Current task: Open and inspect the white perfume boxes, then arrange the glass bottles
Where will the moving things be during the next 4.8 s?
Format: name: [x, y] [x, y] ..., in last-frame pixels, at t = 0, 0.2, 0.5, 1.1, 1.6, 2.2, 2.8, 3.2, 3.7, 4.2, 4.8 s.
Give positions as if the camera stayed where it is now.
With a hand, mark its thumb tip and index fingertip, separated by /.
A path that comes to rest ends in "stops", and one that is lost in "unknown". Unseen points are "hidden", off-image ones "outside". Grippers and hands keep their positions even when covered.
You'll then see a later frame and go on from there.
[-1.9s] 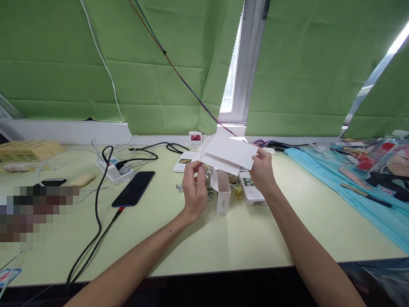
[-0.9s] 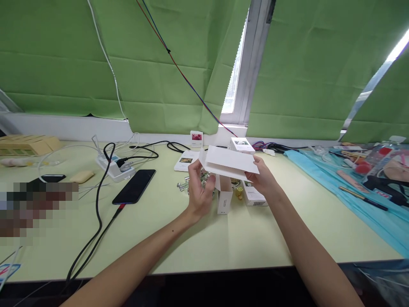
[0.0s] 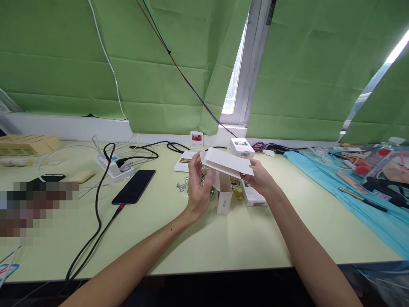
plain white cardboard inner box: [227, 163] [227, 163] [226, 165] [225, 167] [226, 165] [225, 164] [225, 165] [223, 167] [223, 168] stops
left hand: [212, 172]/[200, 152] [212, 173]/[201, 151] [213, 173]/[202, 152] [216, 173]/[203, 155] [218, 175]/[207, 156] [219, 174]/[207, 156] [218, 172]/[208, 158] [215, 171]/[208, 156] [208, 169]/[209, 156] stops
right hand: [237, 170]/[236, 164] [237, 171]/[236, 165] [236, 171]/[235, 164] [235, 174]/[231, 155] [237, 160]/[232, 154] [238, 158]/[234, 153] [237, 159]/[233, 155] [237, 161]/[231, 160] [237, 162]/[232, 162] [237, 163]/[232, 161] [236, 167]/[231, 161]

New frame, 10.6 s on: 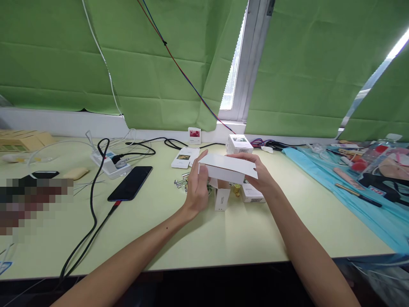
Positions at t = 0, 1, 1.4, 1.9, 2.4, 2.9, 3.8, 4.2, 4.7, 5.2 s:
plain white cardboard inner box: [226, 168] [227, 168] [226, 168] [220, 165] [217, 162] [213, 163] [216, 163] [217, 162] [219, 160] [222, 155]
left hand: [202, 165]/[209, 153] [204, 166]/[210, 158] [203, 165]/[210, 159] [199, 162]/[204, 157] [197, 161]/[202, 155] [195, 161]/[200, 156] [196, 159]/[202, 155] [196, 159]/[203, 152] [199, 159]/[203, 148] [202, 161]/[203, 147]
right hand: [235, 163]/[229, 158] [235, 162]/[230, 158] [233, 164]/[227, 158] [234, 162]/[230, 155] [246, 149]/[240, 149] [219, 174]/[218, 160] [218, 171]/[219, 159] [220, 168]/[221, 158] [222, 166]/[225, 158] [228, 162]/[232, 155]

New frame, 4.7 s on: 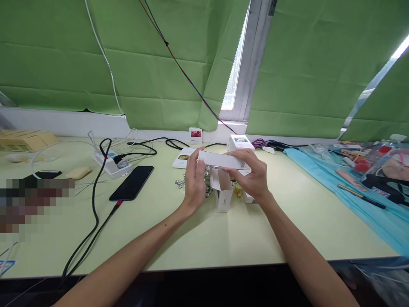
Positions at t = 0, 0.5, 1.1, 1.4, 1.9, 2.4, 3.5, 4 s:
plain white cardboard inner box: [221, 160] [224, 156] [228, 152] [233, 148] [241, 143] [239, 147] stops
left hand: [201, 160]/[204, 148] [204, 161]/[205, 147] [208, 163]/[205, 151] [221, 171]/[209, 153] [227, 177]/[223, 167] [231, 181]/[228, 169] [241, 191]/[231, 167] [241, 194]/[230, 169]
right hand: [223, 167]/[227, 158] [230, 163]/[234, 155] [234, 157]/[239, 151] [244, 149]/[246, 147] [258, 141]/[254, 146] [253, 142]/[251, 147] stops

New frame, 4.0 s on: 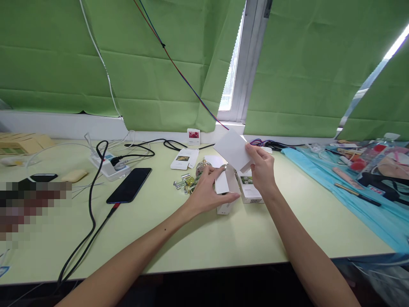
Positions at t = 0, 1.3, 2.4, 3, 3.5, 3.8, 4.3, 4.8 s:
plain white cardboard inner box: [233, 149] [241, 146] [234, 151] [228, 159] [224, 161] stops
white outer perfume carton: [226, 188] [223, 181] [201, 161] [194, 157] stops
left hand: [238, 195]/[228, 170] [237, 195]/[226, 162] [216, 168]/[202, 146] [205, 164]/[202, 144] [199, 166]/[203, 145] [199, 166]/[204, 145] [201, 166]/[206, 147] [200, 167]/[207, 147]
right hand: [247, 145]/[245, 149] [255, 141]/[250, 145] [251, 145]/[246, 151] [237, 153]/[238, 155] [231, 158]/[234, 156] [229, 158]/[232, 157] stops

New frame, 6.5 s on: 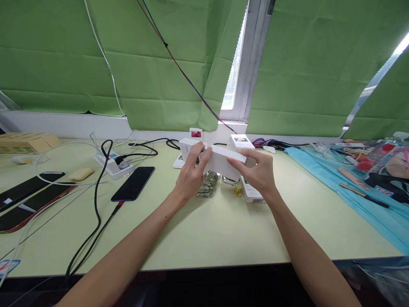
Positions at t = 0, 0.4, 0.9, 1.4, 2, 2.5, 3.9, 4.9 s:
white outer perfume carton: [194, 155] [194, 155] [195, 156] [198, 157] [203, 159] stops
left hand: [203, 165]/[214, 148] [203, 165]/[213, 148] [205, 165]/[215, 149] [208, 166]/[219, 151] [212, 170]/[226, 155] [212, 170]/[225, 155] [208, 167]/[215, 149] [210, 169]/[217, 151]
right hand: [229, 159]/[233, 160] [229, 159]/[234, 160] [229, 159]/[233, 160] [228, 159]/[233, 161] [226, 160]/[233, 162] [226, 161]/[231, 160] [235, 155]/[230, 153] [238, 156]/[230, 154]

